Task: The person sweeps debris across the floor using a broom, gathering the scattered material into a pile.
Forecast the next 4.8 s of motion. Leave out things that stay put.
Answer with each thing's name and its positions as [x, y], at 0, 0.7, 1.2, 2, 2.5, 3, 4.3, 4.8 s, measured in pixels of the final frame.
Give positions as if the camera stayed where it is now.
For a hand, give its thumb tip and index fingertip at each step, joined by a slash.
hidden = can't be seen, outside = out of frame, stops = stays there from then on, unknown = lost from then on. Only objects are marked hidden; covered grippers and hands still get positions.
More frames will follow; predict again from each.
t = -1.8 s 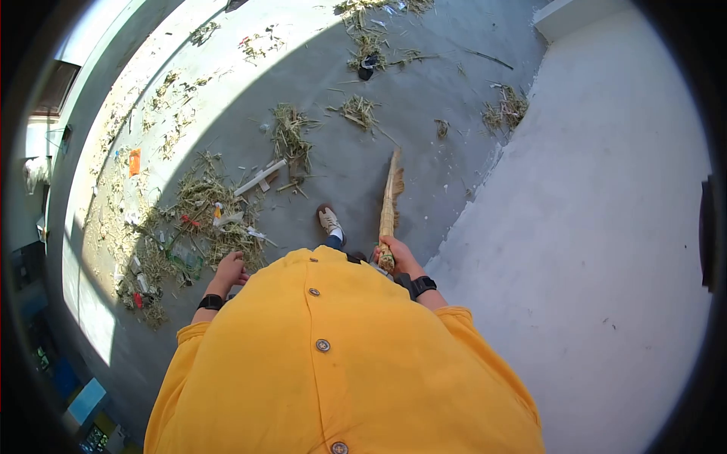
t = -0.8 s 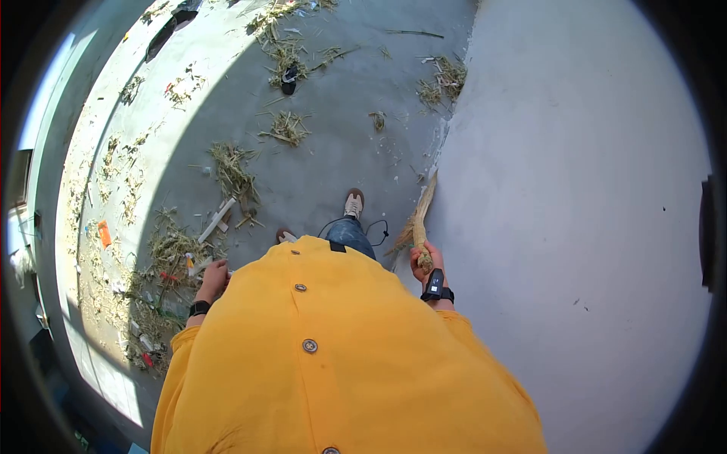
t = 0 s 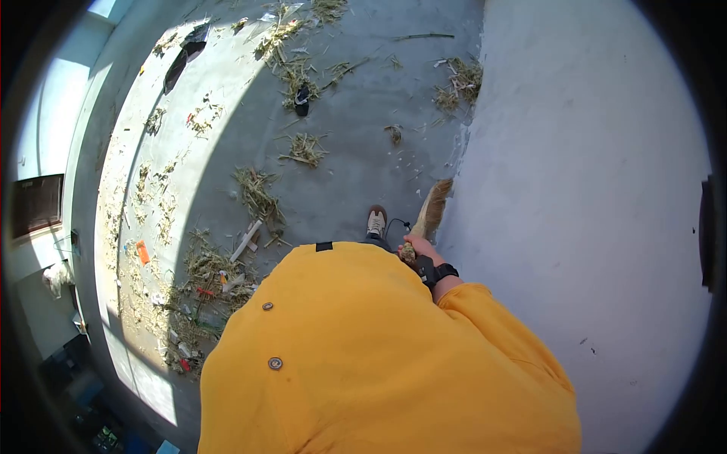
straw hand broom: [427, 219] [365, 188] [447, 216] [338, 181] [372, 165] [439, 187] [406, 180] [258, 220]
small clump of straw: [303, 149] [303, 149] [303, 149] [303, 149] [303, 149] [303, 149] [303, 149] [240, 182]
left hand: [255, 297]/[253, 288] [254, 274]/[253, 266] [260, 284]/[258, 276] [272, 314]/[269, 307] [266, 302]/[264, 293] [270, 308]/[266, 300] [261, 325]/[258, 317] [251, 345]/[248, 339]
right hand: [404, 236]/[404, 238] [397, 260]/[401, 250] [450, 235]/[445, 243] [373, 211]/[375, 217] [407, 222]/[407, 225] [441, 197]/[440, 203] [402, 208]/[405, 211] [294, 240]/[299, 243]

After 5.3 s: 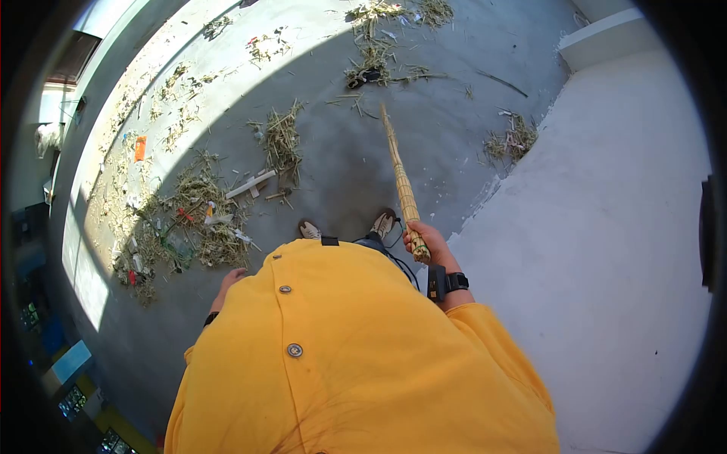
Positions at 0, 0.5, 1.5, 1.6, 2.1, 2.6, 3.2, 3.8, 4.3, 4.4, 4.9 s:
straw hand broom: [402, 184] [468, 203] [460, 171] [475, 183] [491, 206] [480, 140] [524, 174] [526, 137] [538, 155] [543, 156] [511, 126]
left hand: [244, 278]/[241, 268] [262, 273]/[260, 263] [301, 245]/[299, 233] [304, 235]/[303, 224] [308, 159]/[313, 153] [293, 139]/[298, 137] [370, 111]/[369, 108] [349, 160]/[343, 155] [399, 114]/[393, 110] [400, 113]/[393, 109] [341, 176]/[335, 172]
right hand: [409, 224]/[407, 228] [458, 216]/[457, 220] [475, 222]/[470, 231] [485, 227]/[478, 236] [494, 226]/[488, 229] [490, 188]/[480, 192] [528, 187]/[525, 190] [520, 152]/[519, 156] [542, 182]/[536, 187] [545, 178]/[540, 182] [503, 145]/[502, 149]

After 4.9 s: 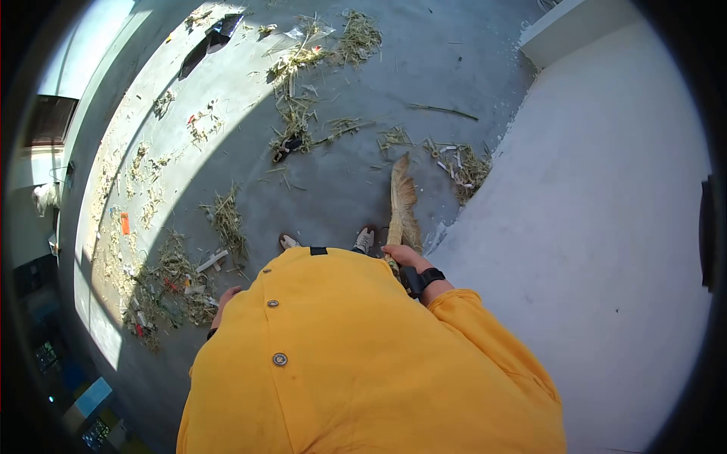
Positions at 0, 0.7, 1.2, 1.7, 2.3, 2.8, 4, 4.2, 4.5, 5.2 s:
straw hand broom: [399, 216] [419, 227] [368, 210] [378, 192] [439, 212] [399, 176] [480, 181] [484, 175] [475, 158] [495, 173]
straw pile with white scraps: [462, 168] [462, 168] [462, 168] [462, 168] [462, 168] [462, 168] [462, 168] [498, 137] [465, 77] [431, 67]
long green stalk: [445, 110] [445, 110] [445, 110] [445, 110] [445, 110] [445, 110] [445, 110] [445, 110] [510, 78] [481, 77]
left hand: [240, 293]/[240, 286] [246, 278]/[247, 269] [241, 289]/[240, 280] [247, 287]/[245, 279] [259, 274]/[259, 265] [246, 252]/[246, 246] [287, 190]/[286, 183] [294, 193]/[294, 185] [290, 199]/[291, 191] [296, 206]/[293, 199]
right hand: [384, 245]/[385, 248] [427, 270]/[426, 274] [380, 249]/[381, 253] [396, 237]/[394, 241] [443, 228]/[438, 233] [417, 219]/[410, 224] [477, 196]/[474, 201] [473, 196]/[472, 201] [496, 217]/[491, 222] [500, 181]/[498, 185]

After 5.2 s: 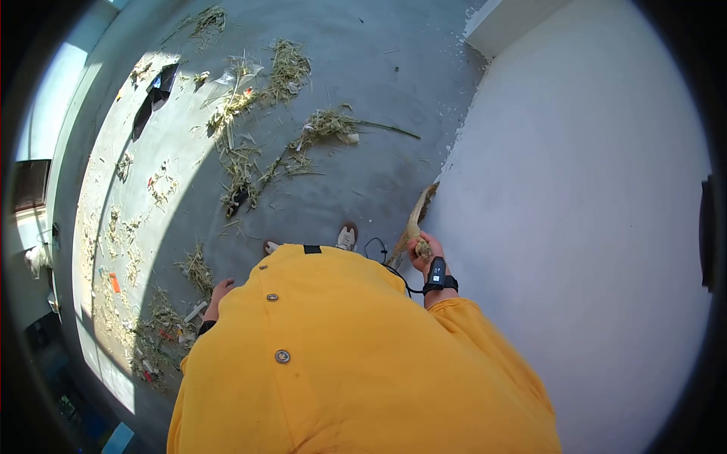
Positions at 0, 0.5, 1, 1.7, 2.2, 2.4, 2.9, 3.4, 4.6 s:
straw hand broom: [413, 225] [362, 201] [433, 202] [311, 186] [387, 211] [413, 226] [351, 205] [341, 204] [307, 221]
straw pile with white scraps: [329, 125] [329, 125] [329, 125] [278, 122] [268, 123] stops
left hand: [233, 286]/[232, 278] [238, 299]/[237, 293] [233, 289]/[232, 279] [229, 306]/[227, 299] [232, 293]/[231, 283] [232, 295]/[232, 286] [231, 305]/[229, 297] [235, 297]/[235, 289] [243, 326]/[241, 318]
right hand: [420, 232]/[417, 238] [407, 254]/[398, 261] [441, 207]/[434, 212] [340, 212]/[340, 219] [397, 247]/[395, 251] [418, 246]/[413, 253] [356, 245]/[354, 252] [367, 242]/[366, 246] [345, 248]/[345, 254]

